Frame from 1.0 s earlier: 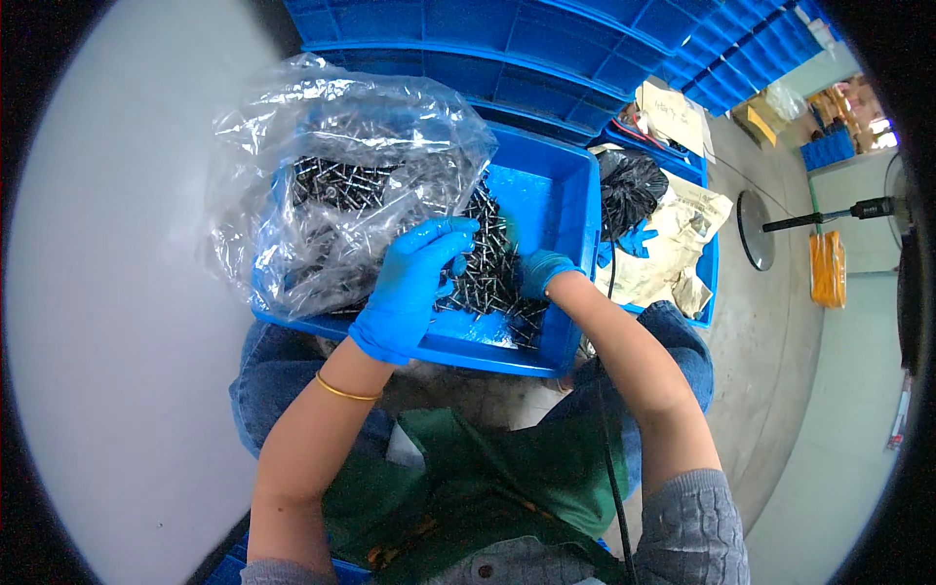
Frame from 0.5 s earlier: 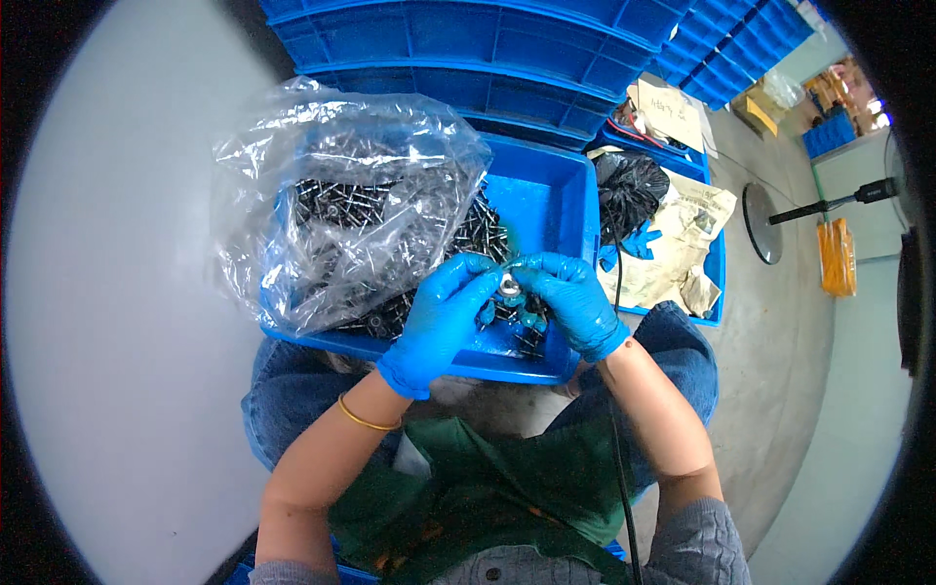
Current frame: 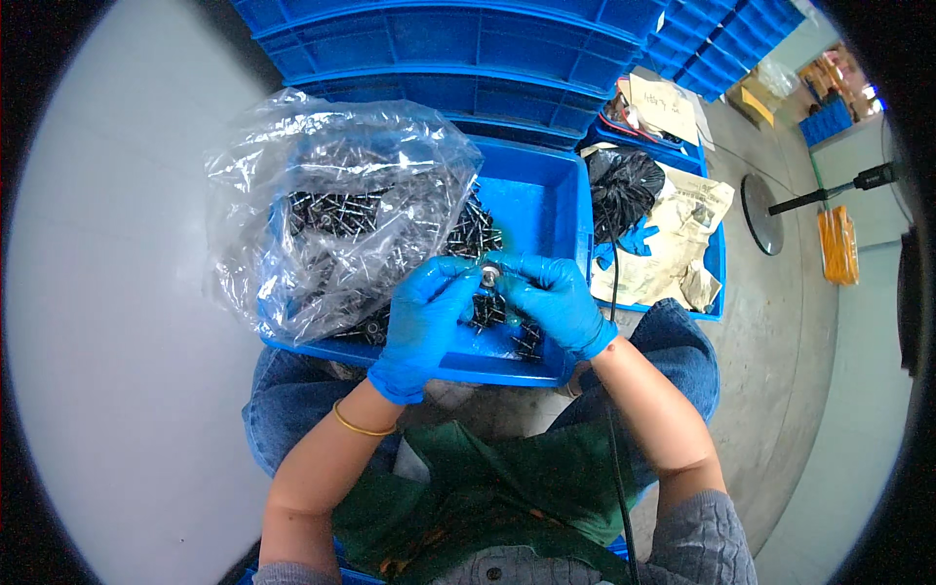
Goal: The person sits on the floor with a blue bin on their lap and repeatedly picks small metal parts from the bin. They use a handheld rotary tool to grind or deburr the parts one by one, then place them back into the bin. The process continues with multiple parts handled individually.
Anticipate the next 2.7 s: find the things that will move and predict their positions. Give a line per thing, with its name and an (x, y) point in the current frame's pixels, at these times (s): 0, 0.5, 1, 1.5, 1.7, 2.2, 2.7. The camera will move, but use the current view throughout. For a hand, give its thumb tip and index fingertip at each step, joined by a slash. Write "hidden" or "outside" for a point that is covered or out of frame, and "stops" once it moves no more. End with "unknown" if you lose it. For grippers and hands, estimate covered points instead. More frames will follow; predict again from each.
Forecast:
left hand: (478, 280)/(480, 273) (458, 273)/(473, 267) (465, 283)/(479, 273) (485, 294)/(484, 264) (486, 297)/(482, 262) (486, 294)/(480, 260) (462, 271)/(465, 251)
right hand: (498, 284)/(488, 264) (520, 250)/(491, 273) (511, 283)/(486, 261) (500, 285)/(485, 257) (500, 283)/(484, 251) (499, 283)/(488, 248) (509, 279)/(484, 239)

